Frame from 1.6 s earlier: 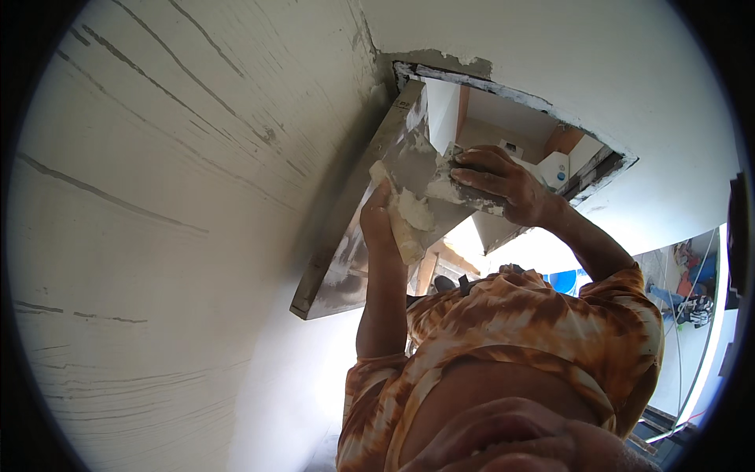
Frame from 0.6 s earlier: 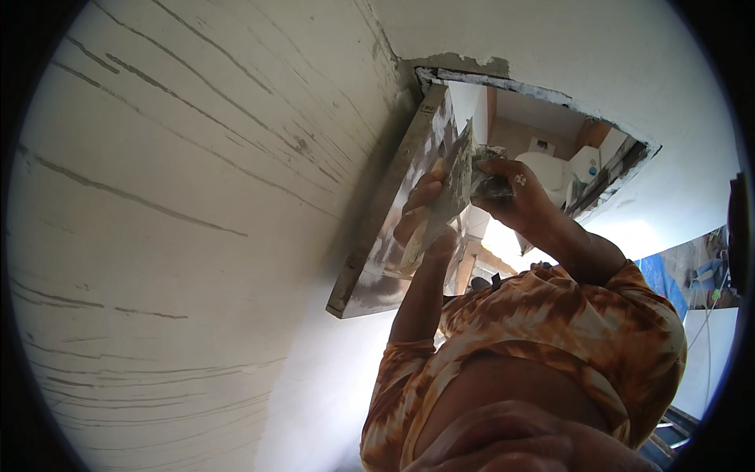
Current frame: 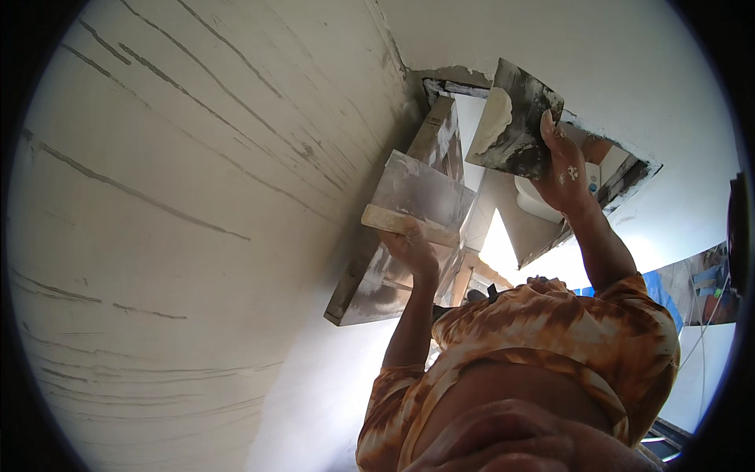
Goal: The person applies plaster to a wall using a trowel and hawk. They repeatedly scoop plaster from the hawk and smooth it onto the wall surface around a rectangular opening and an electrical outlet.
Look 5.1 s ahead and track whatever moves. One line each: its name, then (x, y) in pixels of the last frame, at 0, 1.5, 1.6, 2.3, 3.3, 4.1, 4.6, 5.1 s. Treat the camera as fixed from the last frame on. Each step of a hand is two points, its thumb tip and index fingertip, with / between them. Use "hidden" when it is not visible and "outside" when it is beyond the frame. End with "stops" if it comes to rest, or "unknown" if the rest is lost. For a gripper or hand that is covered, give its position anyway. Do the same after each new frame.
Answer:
wide metal plaster hawk with wooden grip: (419, 201) (410, 215) (404, 215) (384, 212) (382, 211) (379, 212) (433, 208) (457, 193)
dark plaster-smeared steel trowel: (517, 120) (468, 131) (469, 120) (437, 91) (445, 91) (458, 137) (467, 182) (498, 167)
left hand: (411, 220)/(402, 210) (426, 230)/(384, 213) (419, 228)/(382, 213) (374, 222)/(360, 218) (377, 221)/(368, 219) (370, 223)/(358, 219) (400, 196)/(413, 191) (446, 221)/(430, 207)
right hand: (518, 161)/(517, 136) (483, 127)/(473, 128) (485, 118)/(474, 117) (429, 94)/(431, 96) (439, 94)/(439, 87) outside (500, 187)/(470, 175) (499, 154)/(478, 153)

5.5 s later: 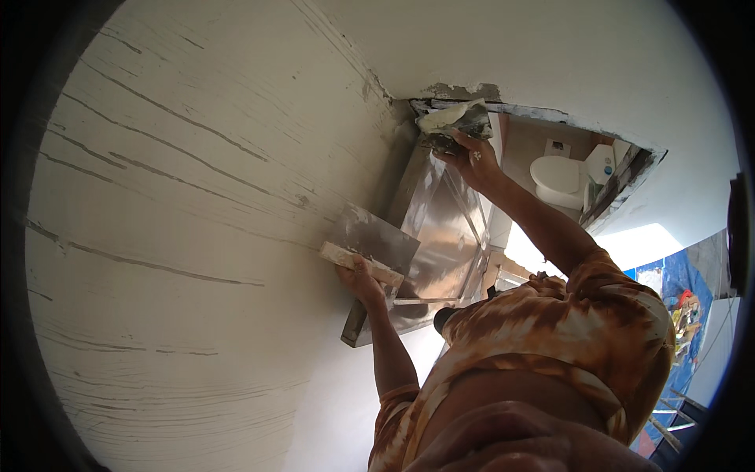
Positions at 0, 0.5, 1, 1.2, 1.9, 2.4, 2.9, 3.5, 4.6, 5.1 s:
wide metal plaster hawk with wooden grip: (372, 244) (371, 247) (372, 250) (372, 250) (373, 252) (373, 251) (394, 250) (378, 245) (388, 244) (387, 247)
dark plaster-smeared steel trowel: (455, 124) (430, 95) (419, 104) (451, 114) (432, 95) (476, 88) (442, 150) (485, 181) (420, 72) (488, 73)
left hand: (354, 256)/(345, 252) (359, 256)/(345, 252) (356, 256)/(346, 254) (356, 256)/(347, 253) (357, 255)/(345, 252) (358, 255)/(343, 250) (370, 247)/(378, 235) (349, 246)/(347, 233) (373, 240)/(370, 240) (370, 242)/(366, 237)
right hand: (456, 130)/(446, 126) (416, 85)/(427, 79) (399, 107)/(411, 96) (435, 117)/(444, 105) (417, 98)/(430, 91) (455, 77)/(463, 82) (444, 178)/(428, 134) (491, 187)/(482, 175) (438, 74)/(425, 81) (508, 78)/(489, 85)

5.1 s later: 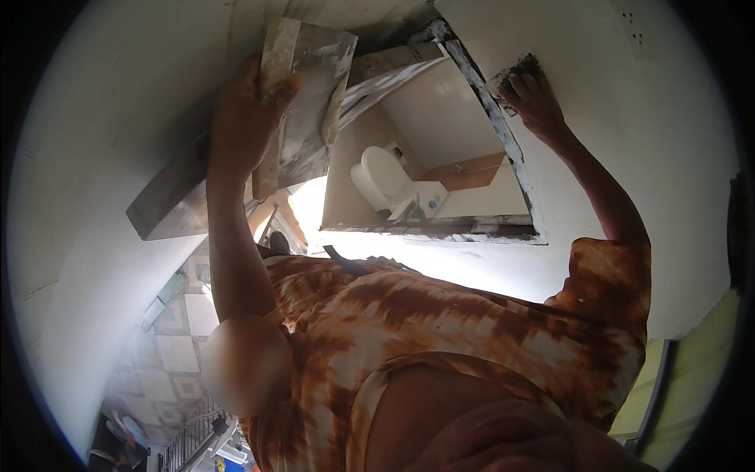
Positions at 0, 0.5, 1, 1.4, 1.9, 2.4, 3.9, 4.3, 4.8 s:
dark plaster-smeared steel trowel: (514, 83) (527, 103) (508, 84) (496, 60) (491, 43) (473, 34) (488, 29) (466, 23) (499, 15)
right hand: (520, 102)/(504, 87) (537, 123)/(524, 118) (534, 101)/(516, 99) (518, 75)/(500, 75) (510, 55)/(492, 52) (498, 41)/(474, 42) (514, 40)/(493, 36) (496, 32)/(475, 31) (526, 24)/(501, 20)

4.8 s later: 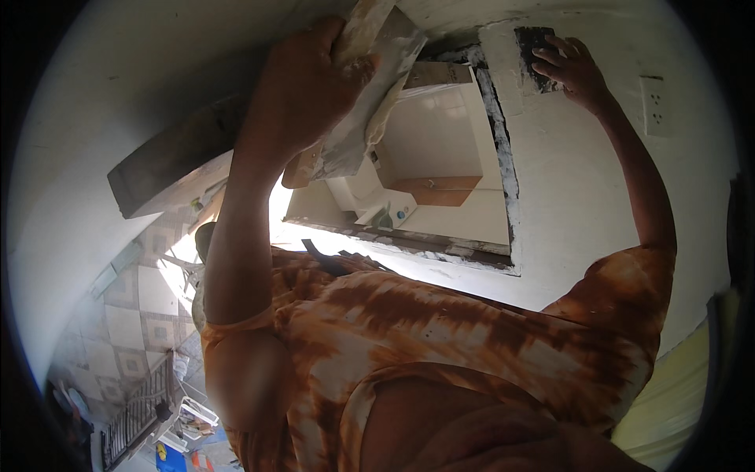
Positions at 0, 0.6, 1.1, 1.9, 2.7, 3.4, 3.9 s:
wide metal plaster hawk with wooden grip: (368, 94) (369, 92) (370, 89) (370, 93) (412, 138) (358, 92) (356, 91)
dark plaster-smeared steel trowel: (537, 59) (516, 59) (511, 58) (540, 64) (497, 158) (529, 39) (525, 39)
left hand: (375, 63)/(352, 46) (379, 61)/(354, 44) (376, 62)/(351, 45) (371, 63)/(348, 52) (401, 74)/(395, 86) (355, 71)/(334, 61) (356, 68)/(333, 56)
right hand: (558, 75)/(538, 65) (536, 74)/(519, 65) (528, 73)/(511, 63) (560, 79)/(540, 62) (528, 163)/(502, 163) (528, 55)/(517, 35) (532, 55)/(519, 35)

